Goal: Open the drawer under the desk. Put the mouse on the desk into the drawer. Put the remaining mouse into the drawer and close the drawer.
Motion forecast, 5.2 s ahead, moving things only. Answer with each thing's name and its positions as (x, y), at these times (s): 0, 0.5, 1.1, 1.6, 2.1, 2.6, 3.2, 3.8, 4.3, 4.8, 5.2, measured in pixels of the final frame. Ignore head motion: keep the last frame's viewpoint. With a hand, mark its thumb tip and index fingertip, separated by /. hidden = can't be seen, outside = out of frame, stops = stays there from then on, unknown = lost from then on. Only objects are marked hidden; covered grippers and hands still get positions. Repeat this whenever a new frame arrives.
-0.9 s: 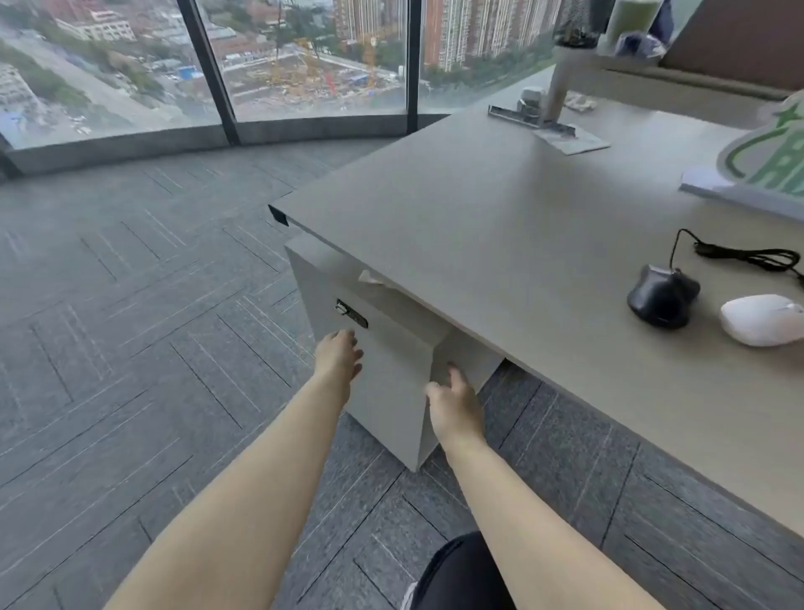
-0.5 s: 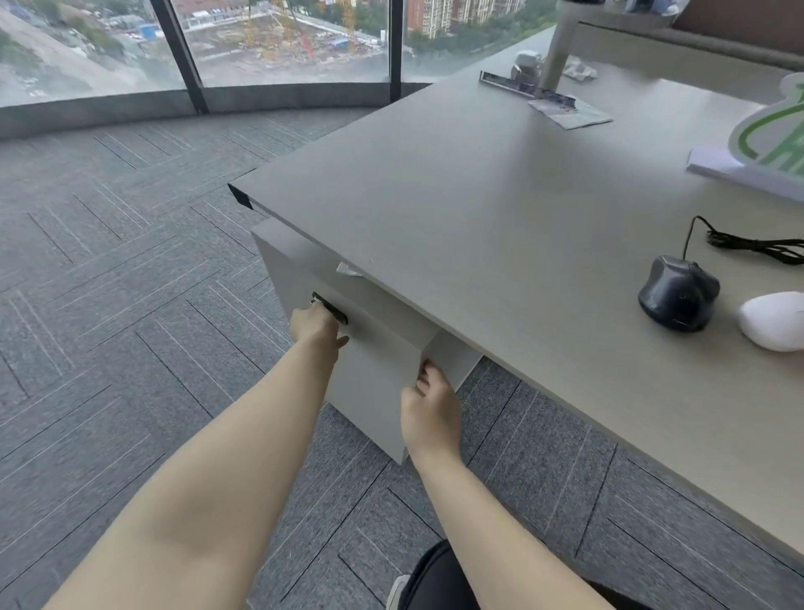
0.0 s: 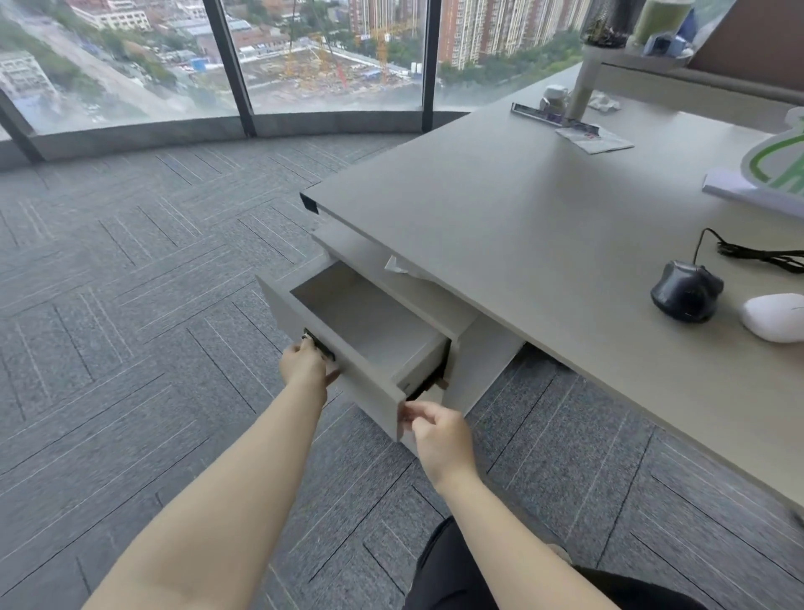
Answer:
beige wooden drawer: (362, 335) (309, 390) (308, 383) stops
black wired mouse: (687, 292) (687, 292) (687, 292) (715, 292) (618, 244) (316, 206) (290, 347) (294, 363) (297, 378) stops
white wireless mouse: (776, 317) (776, 317) (776, 317) (764, 313) (788, 310) (482, 265) (361, 349) (378, 363) stops
left hand: (309, 343)/(315, 344) (181, 436)/(195, 430) (344, 324)/(352, 299) (736, 309)/(731, 272) (632, 262)/(597, 224) (345, 232)/(305, 182) (303, 350)/(281, 338) (314, 306)/(317, 304) (718, 340)/(715, 325) outside outside
right hand: (417, 427)/(396, 412) (305, 541)/(270, 553) (582, 363)/(554, 343) (782, 303)/(771, 287) (786, 330)/(798, 300) (455, 277)/(480, 244) (353, 357)/(366, 336) (390, 306)/(388, 316) outside outside outside

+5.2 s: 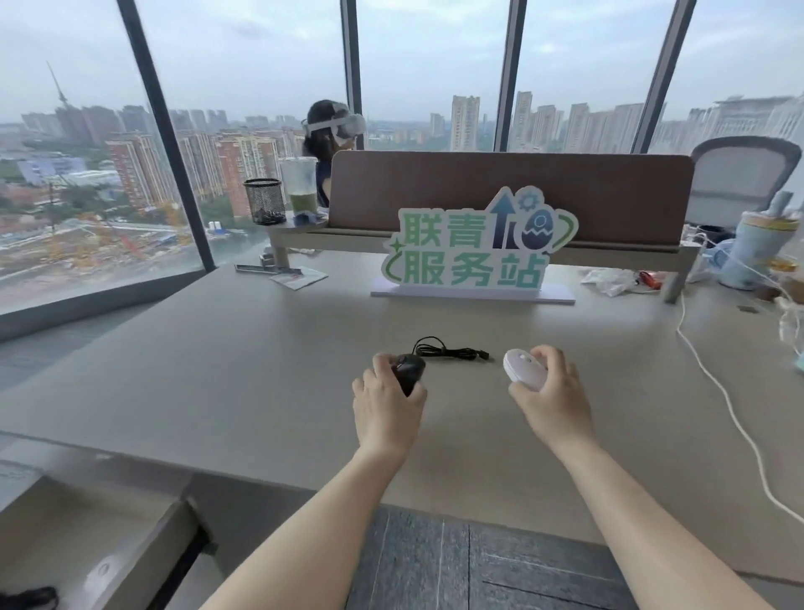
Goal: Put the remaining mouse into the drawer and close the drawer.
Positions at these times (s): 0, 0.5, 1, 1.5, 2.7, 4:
beige wooden drawer: (94, 553) (94, 553) (94, 553) (94, 553) outside (142, 501)
black wired mouse: (406, 374) outside outside hidden outside hidden
white wireless mouse: (526, 370) (137, 432) outside outside outside hidden
left hand: (415, 382)/(392, 364) (4, 462)/outside outside outside outside (60, 509)/(104, 498)
right hand: (517, 387)/(530, 357) (129, 450)/(157, 405) outside outside outside (172, 515)/(197, 506)

